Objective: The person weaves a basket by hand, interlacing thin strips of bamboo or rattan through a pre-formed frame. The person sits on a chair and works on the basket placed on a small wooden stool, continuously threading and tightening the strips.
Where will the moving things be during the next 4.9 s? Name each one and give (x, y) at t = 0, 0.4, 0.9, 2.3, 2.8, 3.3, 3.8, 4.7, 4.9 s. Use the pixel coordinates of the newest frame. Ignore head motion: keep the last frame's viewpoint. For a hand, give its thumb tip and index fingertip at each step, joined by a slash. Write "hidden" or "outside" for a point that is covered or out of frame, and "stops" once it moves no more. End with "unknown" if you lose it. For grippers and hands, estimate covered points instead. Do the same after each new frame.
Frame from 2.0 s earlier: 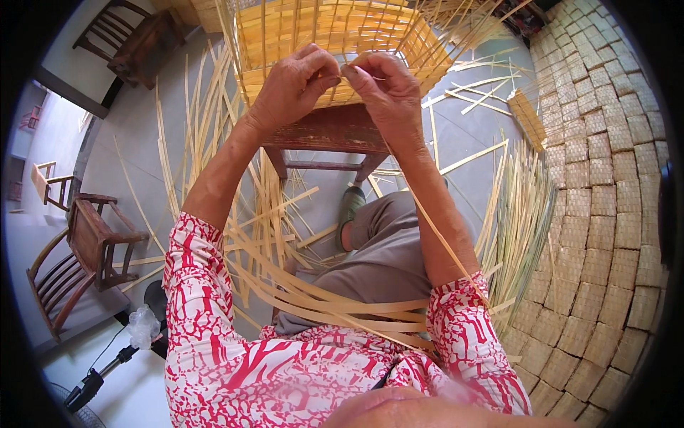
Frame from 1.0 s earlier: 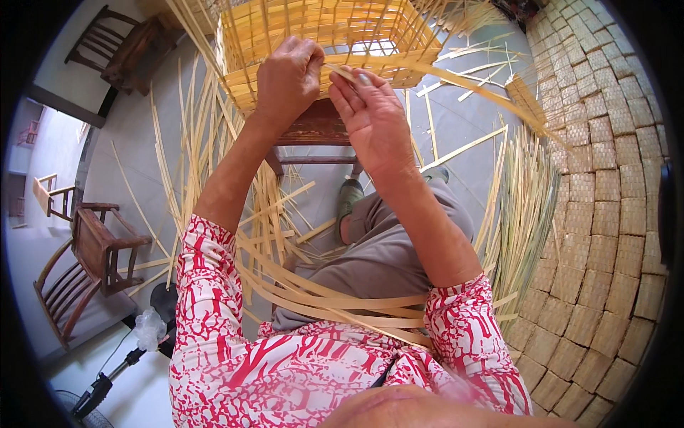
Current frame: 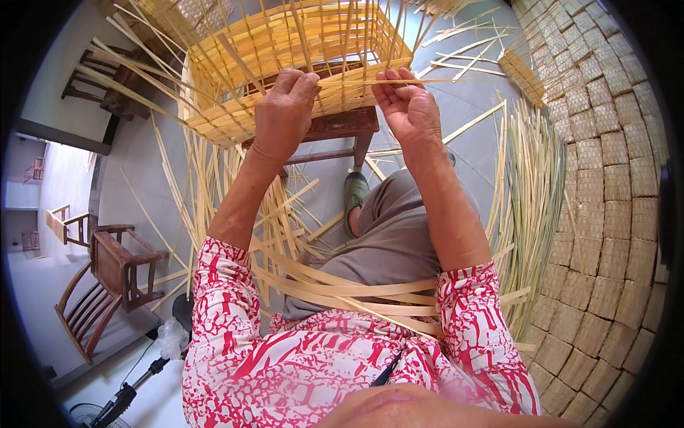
yellow woven bamboo basket: (294, 70) (292, 68) (295, 63) (286, 56) (285, 51) (293, 53) (293, 52) (298, 74) (302, 79)
thin bamboo weaving strip: (406, 82) (412, 165) (420, 192) (433, 71) (441, 190) (474, 100) (486, 63) (440, 116) (442, 123)
left hand: (319, 89)/(318, 78) (322, 92)/(317, 83) (324, 87)/(316, 82) (364, 66)/(361, 62) (365, 67)/(360, 60) (363, 70)/(360, 64) (362, 56)/(359, 53) (288, 74)/(282, 71) (285, 74)/(281, 72)
right hand: (399, 74)/(397, 68) (334, 65)/(323, 48) (368, 55)/(353, 65) (414, 59)/(412, 55) (371, 35)/(367, 35) (415, 28)/outside (433, 25)/(434, 16) (362, 93)/(360, 89) (363, 95)/(359, 91)

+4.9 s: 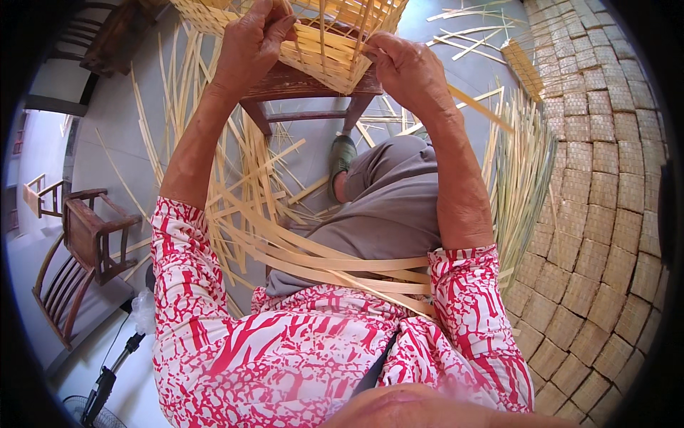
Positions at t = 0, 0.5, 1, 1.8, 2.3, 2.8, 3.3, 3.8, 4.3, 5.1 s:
yellow woven bamboo basket: (310, 27) (309, 26) (322, 57) (336, 55) (307, 4) outside outside outside (331, 2) (302, 9)
thin bamboo weaving strip: (457, 94) (455, 90) (356, 77) (377, 35) (390, 10) (422, 137) (411, 101) (433, 12) (410, 15) (362, 30)
left hand: (291, 18)/(287, 16) (343, 53)/(348, 42) (326, 82)/(334, 70) (323, 76)/(333, 63) (290, 46)/(287, 40) (313, 44)/(309, 39) (308, 43)/(307, 39) (308, 32)/(306, 28) (300, 31)/(298, 28) (338, 38)/(344, 13)
right hand: (375, 53)/(370, 47) (366, 59)/(362, 51) (357, 72)/(376, 68) (347, 66)/(369, 63) (379, 22)/(361, 18) (346, 13)/(335, 18) outside/(401, 2) outside outside (376, 38)/(371, 33)

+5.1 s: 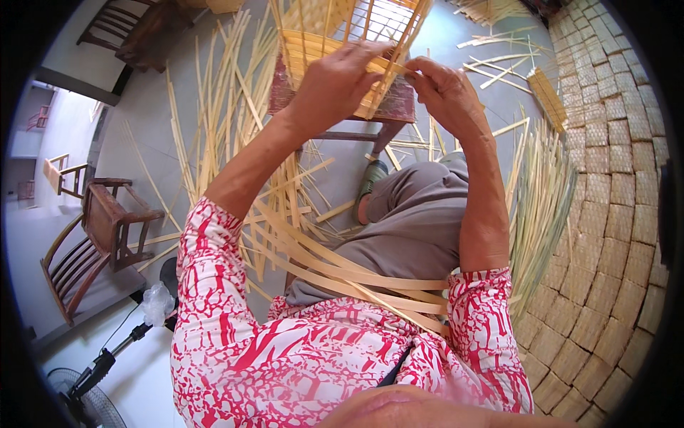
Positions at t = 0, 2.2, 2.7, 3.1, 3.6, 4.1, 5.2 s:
yellow woven bamboo basket: (347, 43) (376, 42) (381, 34) (382, 22) (374, 21) (383, 35) (375, 59)
thin bamboo weaving strip: (401, 68) (405, 40) (380, 60) (381, 90) (398, 23) (384, 37) (355, 46)
left hand: (380, 75)/(386, 52) (319, 66)/(312, 68) (331, 70)/(327, 68) (335, 67)/(330, 62) (332, 55)/(340, 41) (337, 55)/(346, 44) (292, 56)/(292, 34)
right hand: (413, 76)/(408, 70) (401, 58)/(406, 51) (390, 49)/(386, 41) (356, 49)/(347, 43) (371, 44)/(372, 42) (400, 12)/(397, 22) (406, 40)/(407, 26)

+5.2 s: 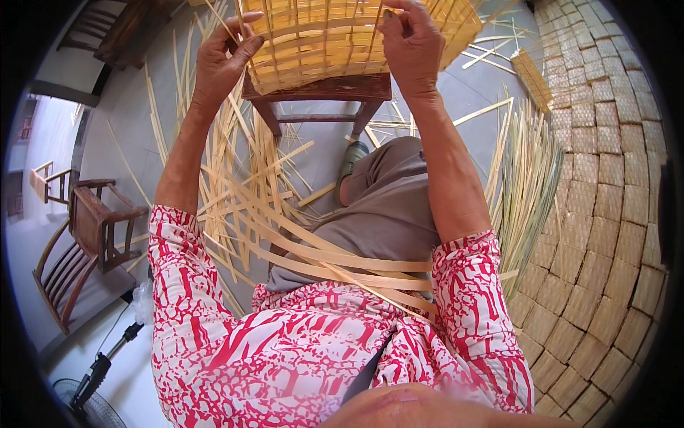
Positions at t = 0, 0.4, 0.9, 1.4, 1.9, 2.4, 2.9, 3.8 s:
yellow woven bamboo basket: (347, 37) (332, 29) (344, 28) (342, 25) (345, 10) (346, 18) (260, 17) outside
thin bamboo weaving strip: (326, 25) (305, 24) (303, 17) (307, 13) (318, 17) hidden hidden hidden
bunch of flat bamboo strips: (331, 264) (331, 264) (331, 264) (331, 264) (331, 264) (331, 264) (331, 264) (352, 238)
left hand: (260, 40)/(260, 18) (276, 39)/(231, 12) (263, 10)/(232, 7) (248, 10)/(221, 5) (200, 5)/outside (224, 10)/(237, 11) (174, 80)/(191, 76) outside
right hand: (381, 16)/(381, 2) (352, 17)/(354, 24) (345, 19)/(345, 15) (364, 24)/(358, 19) (388, 46)/(379, 38) (334, 81)/(331, 82) (362, 118)/(356, 110) (349, 251)/(337, 247)

